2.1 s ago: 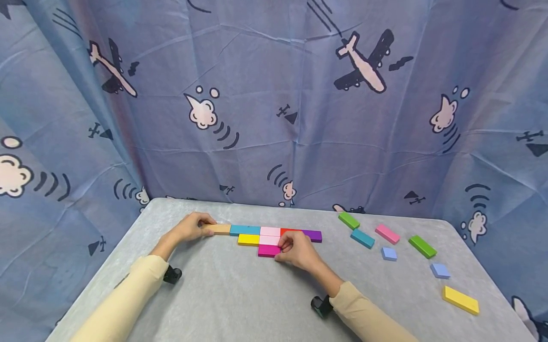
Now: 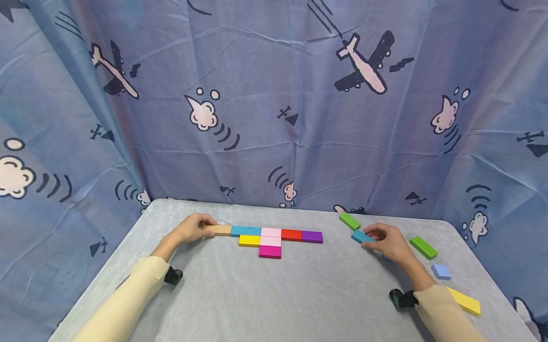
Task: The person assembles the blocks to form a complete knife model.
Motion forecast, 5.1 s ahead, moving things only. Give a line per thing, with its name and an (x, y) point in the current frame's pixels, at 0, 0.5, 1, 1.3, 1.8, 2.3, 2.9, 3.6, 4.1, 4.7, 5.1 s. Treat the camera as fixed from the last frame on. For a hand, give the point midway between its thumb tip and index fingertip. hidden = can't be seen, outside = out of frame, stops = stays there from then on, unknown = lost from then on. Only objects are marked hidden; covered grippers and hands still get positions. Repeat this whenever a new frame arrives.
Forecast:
teal rectangular block: (363, 238) (365, 237) (369, 240) (363, 243) (347, 243) (324, 243) (294, 243) (261, 244) (253, 246) (247, 247) (247, 248)
right hand: (371, 238) (373, 236) (374, 238) (368, 241) (354, 243) (333, 243) (302, 242) (270, 244) (262, 246) (255, 246) (256, 247)

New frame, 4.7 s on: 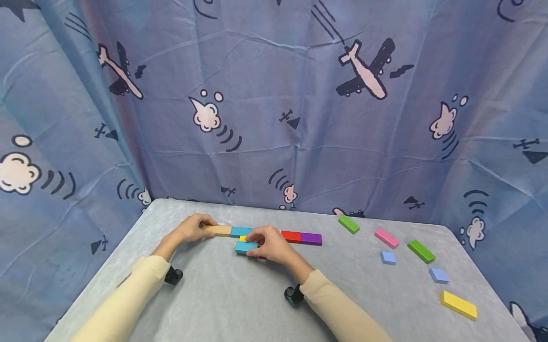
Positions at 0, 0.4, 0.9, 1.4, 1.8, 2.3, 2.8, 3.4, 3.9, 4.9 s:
right hand: (255, 247) (256, 248) (256, 248) (256, 249) (258, 246) (287, 240) (329, 246) (370, 254) (397, 251) (404, 242)

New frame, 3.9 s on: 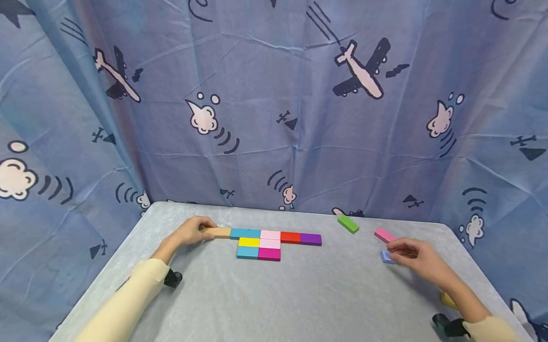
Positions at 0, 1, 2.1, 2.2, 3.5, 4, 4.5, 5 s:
pink rectangular block: (385, 236) (385, 236) (392, 237) (393, 238) (353, 244) (322, 246) (304, 250) (283, 257)
right hand: (396, 250) (403, 242) (401, 239) (403, 239) (365, 245) (334, 247) (315, 252) (294, 258)

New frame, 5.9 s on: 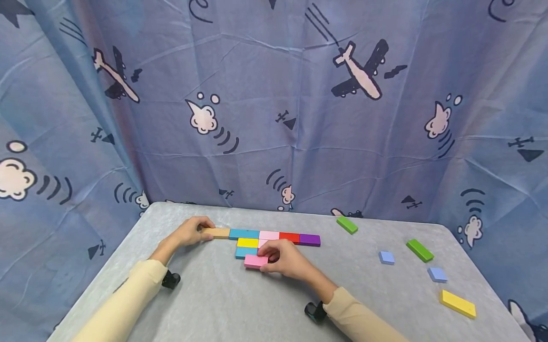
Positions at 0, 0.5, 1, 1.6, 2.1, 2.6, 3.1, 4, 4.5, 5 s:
pink rectangular block: (256, 261) (250, 262) (246, 263) stops
right hand: (268, 262) (261, 263) (258, 263) (259, 262) (259, 263) (256, 264) (257, 263) (347, 257) (385, 255) (416, 257)

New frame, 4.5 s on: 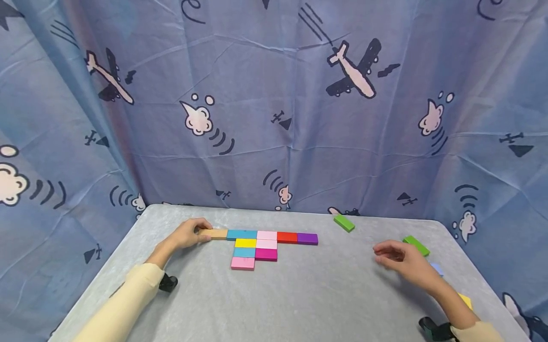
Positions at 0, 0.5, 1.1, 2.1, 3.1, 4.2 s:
pale yellow rectangular block: (465, 300) (465, 300) (465, 300) (450, 293) (347, 266) (273, 265)
right hand: (382, 252) (412, 254) (441, 272) (456, 296) (358, 267) (285, 266)

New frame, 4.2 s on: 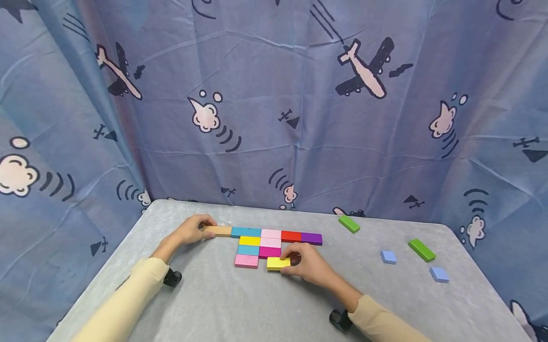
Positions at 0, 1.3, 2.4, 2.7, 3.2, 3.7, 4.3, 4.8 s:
right hand: (289, 265) (288, 265) (312, 256) (345, 242) (362, 226) (360, 224) (362, 225) (364, 228)

